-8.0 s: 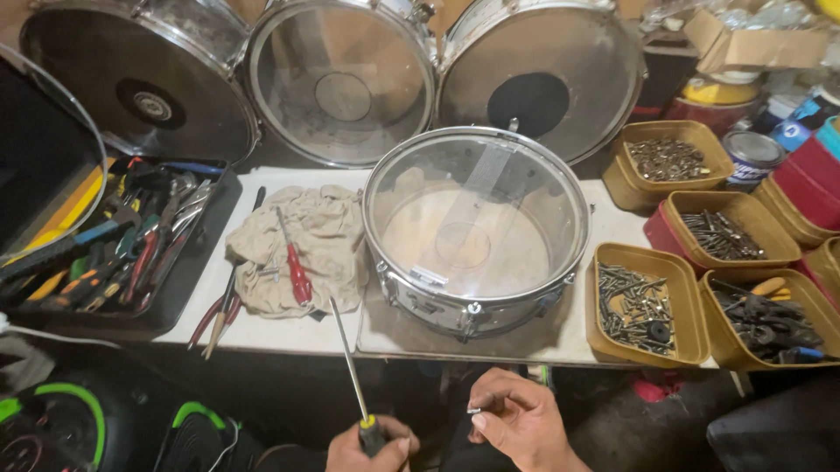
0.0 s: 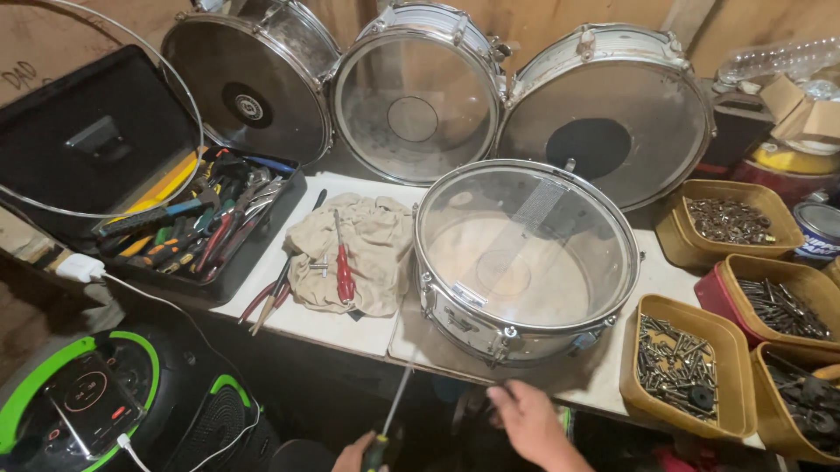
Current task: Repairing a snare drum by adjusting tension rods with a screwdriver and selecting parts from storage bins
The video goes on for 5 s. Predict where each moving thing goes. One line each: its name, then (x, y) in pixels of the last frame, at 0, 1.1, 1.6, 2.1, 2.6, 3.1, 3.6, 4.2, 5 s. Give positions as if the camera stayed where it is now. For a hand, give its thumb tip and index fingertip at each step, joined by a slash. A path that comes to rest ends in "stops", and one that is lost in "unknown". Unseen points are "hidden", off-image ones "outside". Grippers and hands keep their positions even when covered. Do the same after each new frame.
yellow and black screwdriver: (387, 426) (388, 398) (383, 396) (378, 389) (389, 398) stops
left hand: (391, 451)/(377, 424) (377, 435)/(377, 402) (360, 425)/(371, 403) (363, 418)/(368, 397) (376, 433)/(370, 416) (365, 431)/(354, 420) (362, 424)/(355, 418) (375, 430)/(371, 413) (377, 442)/(360, 417)
right hand: (492, 388)/(496, 405) (439, 358)/(430, 359) (445, 359)/(438, 349) (450, 358)/(452, 353) (449, 357)/(452, 351) (455, 368)/(454, 362) (455, 372)/(451, 370) (427, 341)/(424, 344) (420, 338)/(432, 351)

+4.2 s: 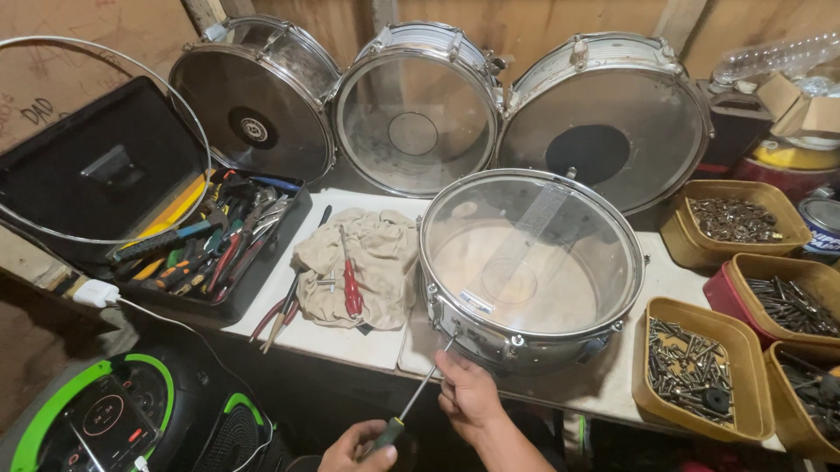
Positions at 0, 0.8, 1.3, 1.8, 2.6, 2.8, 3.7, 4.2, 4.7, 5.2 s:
yellow and black screwdriver: (403, 414) (402, 412) (402, 411) (400, 408) (397, 409) (400, 410) (390, 426) (363, 411) (395, 402) (415, 420)
left hand: (391, 445)/(386, 428) (393, 458)/(376, 432) (387, 450)/(370, 426) (369, 439)/(367, 430) (384, 454)/(363, 430) (379, 453)/(366, 437) (354, 449)/(368, 446) (382, 461)/(382, 454) (423, 426)/(425, 429) (436, 448)/(436, 452)
right hand: (439, 352)/(436, 356) (432, 349)/(445, 363) (436, 348)/(443, 363) (434, 355)/(427, 360) (432, 354)/(441, 369) (430, 351)/(447, 370) (447, 339)/(444, 343) (462, 359)/(469, 378) (446, 424)/(445, 416) (447, 463)/(449, 458)

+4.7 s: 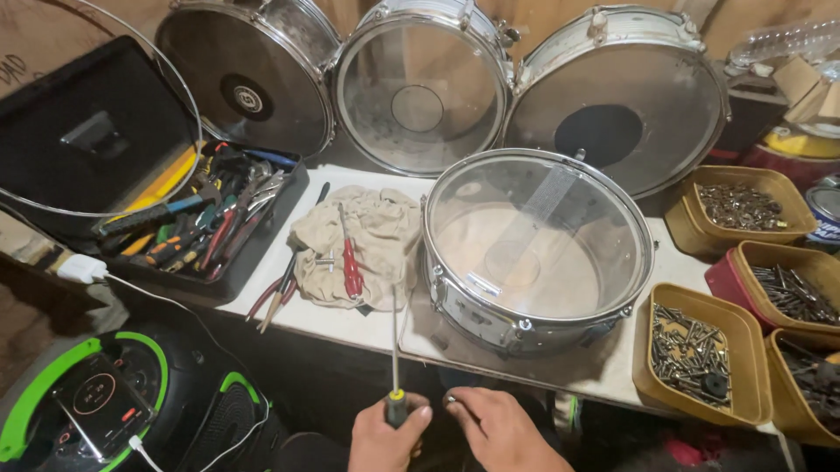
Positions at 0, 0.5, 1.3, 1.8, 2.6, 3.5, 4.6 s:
yellow and black screwdriver: (396, 384) (416, 402) (397, 391) (398, 392) stops
small silver screw: (449, 399) (448, 408) (446, 424) (446, 425) (447, 427) (445, 432) (439, 434)
left hand: (425, 409)/(426, 411) (437, 430)/(437, 434) (440, 415)/(439, 428) (440, 415)/(438, 430) (439, 419)/(439, 429) (437, 423)/(436, 435) (431, 421)/(428, 434)
right hand: (449, 407)/(447, 399) (449, 445)/(451, 440) (449, 430)/(450, 416) (446, 429)/(445, 423) (446, 430)/(447, 424) (444, 434)/(442, 430) (437, 437)/(439, 433)

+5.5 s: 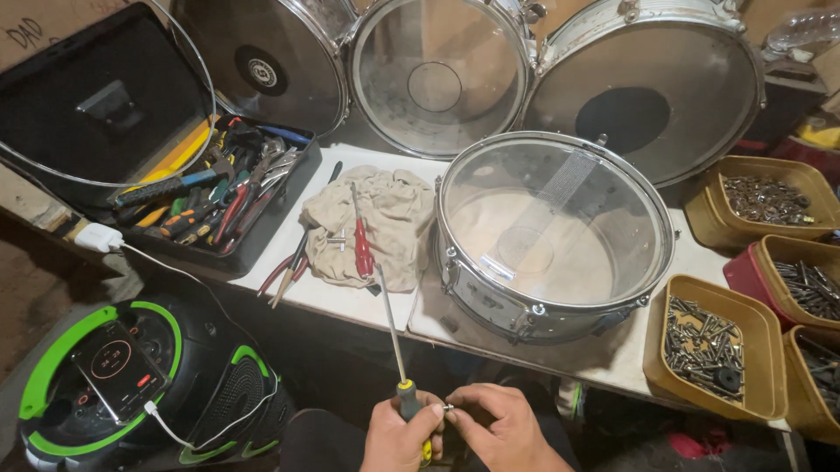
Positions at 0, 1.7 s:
yellow and black screwdriver: (403, 376) (418, 384)
left hand: (440, 403)/(442, 415) (456, 416)/(451, 420)

